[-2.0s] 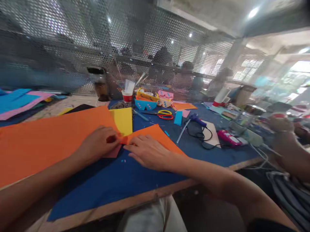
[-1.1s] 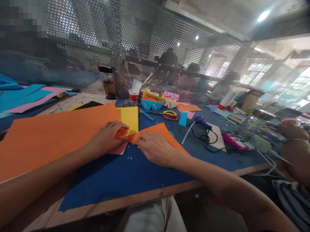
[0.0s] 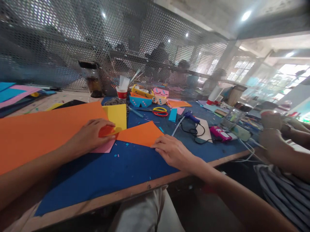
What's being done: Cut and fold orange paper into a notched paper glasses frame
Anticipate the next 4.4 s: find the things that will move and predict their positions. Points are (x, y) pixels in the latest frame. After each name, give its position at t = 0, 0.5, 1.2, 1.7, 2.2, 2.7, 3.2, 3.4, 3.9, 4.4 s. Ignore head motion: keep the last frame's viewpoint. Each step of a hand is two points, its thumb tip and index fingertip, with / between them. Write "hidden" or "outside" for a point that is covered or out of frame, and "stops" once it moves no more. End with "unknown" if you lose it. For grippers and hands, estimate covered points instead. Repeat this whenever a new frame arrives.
orange paper folded into a triangle: (146, 135) (146, 136) (148, 136) (147, 135) (145, 132) (145, 128) (143, 128) (145, 127) (150, 136) (148, 136)
left hand: (116, 134)/(113, 127) (115, 134)/(111, 126) (113, 133)/(109, 124) (113, 132)/(110, 123) (116, 138)/(117, 131) (119, 134)/(121, 133) (109, 124)/(113, 124) (107, 122)/(111, 123) (119, 137)/(123, 139) (121, 139)/(122, 141)
right hand: (156, 148)/(151, 150) (174, 152)/(166, 152) (186, 153)/(181, 156) (179, 149)/(178, 151) (178, 133)/(178, 136) (170, 116)/(171, 120) (175, 123)/(174, 124) (171, 138)/(172, 135) (171, 149)/(169, 148) (157, 147)/(157, 149)

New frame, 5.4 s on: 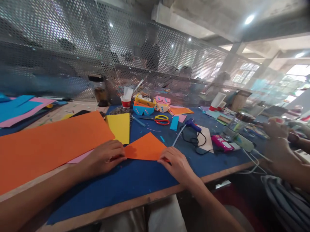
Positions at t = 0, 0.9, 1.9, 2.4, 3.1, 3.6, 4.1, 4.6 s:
left hand: (125, 153)/(123, 159) (129, 154)/(123, 159) (136, 155)/(133, 159) (136, 156)/(132, 160) (137, 156)/(129, 160) (134, 156)/(129, 159) stops
right hand: (157, 159)/(159, 162) (160, 157)/(161, 161) (154, 159)/(156, 159) (148, 158)/(150, 160) (150, 157)/(152, 160) (152, 157)/(153, 161) (154, 158)/(155, 160) (161, 157)/(162, 160)

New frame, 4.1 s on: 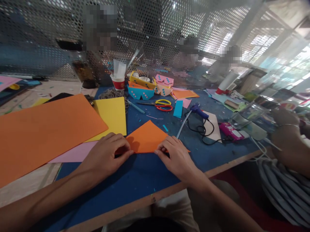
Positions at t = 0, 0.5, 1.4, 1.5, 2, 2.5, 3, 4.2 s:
right hand: (156, 150)/(158, 153) (164, 148)/(166, 152) (170, 148)/(171, 151) (170, 148)/(171, 151) (173, 148)/(175, 151) (177, 148)/(178, 151) (181, 148)/(181, 152) (182, 148)/(183, 152)

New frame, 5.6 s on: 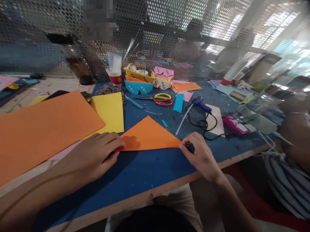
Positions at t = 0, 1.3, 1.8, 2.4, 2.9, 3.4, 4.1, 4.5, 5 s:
left hand: (117, 149)/(122, 151) (135, 146)/(131, 149) (135, 146)/(131, 151) (134, 145)/(137, 147) (129, 148)/(142, 150) (127, 147)/(144, 148) stops
right hand: (182, 143)/(183, 147) (151, 145)/(153, 149) (152, 146)/(155, 148) (154, 145)/(155, 148) (153, 145)/(155, 148) (159, 145)/(160, 148) (163, 146)/(165, 148) (167, 146)/(169, 148) (172, 145)/(174, 148)

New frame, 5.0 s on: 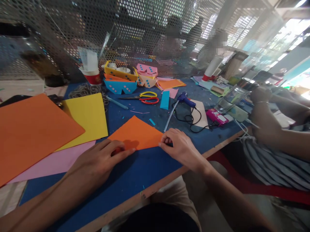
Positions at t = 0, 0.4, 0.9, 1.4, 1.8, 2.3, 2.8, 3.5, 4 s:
left hand: (113, 154)/(133, 151) (114, 154)/(134, 152) (111, 154)/(133, 151) (110, 155)/(133, 152) (109, 156)/(132, 153) (108, 156)/(131, 152) (106, 157)/(130, 153) (106, 157)/(129, 153) (115, 153)/(134, 151)
right hand: (161, 143)/(164, 145) (161, 143)/(164, 145) (162, 142)/(164, 145) (163, 143)/(165, 145) (166, 141)/(168, 143) (168, 141)/(169, 143) (170, 141)/(169, 142) (177, 139)/(169, 138) (154, 141)/(153, 143)

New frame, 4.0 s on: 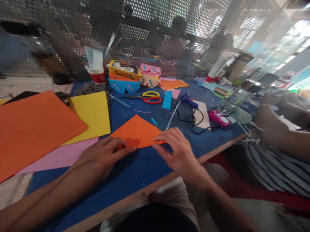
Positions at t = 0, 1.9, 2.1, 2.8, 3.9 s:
orange paper folded into a triangle: (138, 132) (133, 135) (133, 135) (131, 132) (131, 132)
left hand: (117, 151)/(136, 150) (106, 148)/(99, 155) (106, 149)/(100, 155) (106, 150)/(100, 155) (103, 150)/(96, 154)
right hand: (156, 140)/(155, 142) (137, 146)/(142, 145) (136, 147)/(142, 145) (127, 148)/(129, 147) (114, 149)/(128, 146)

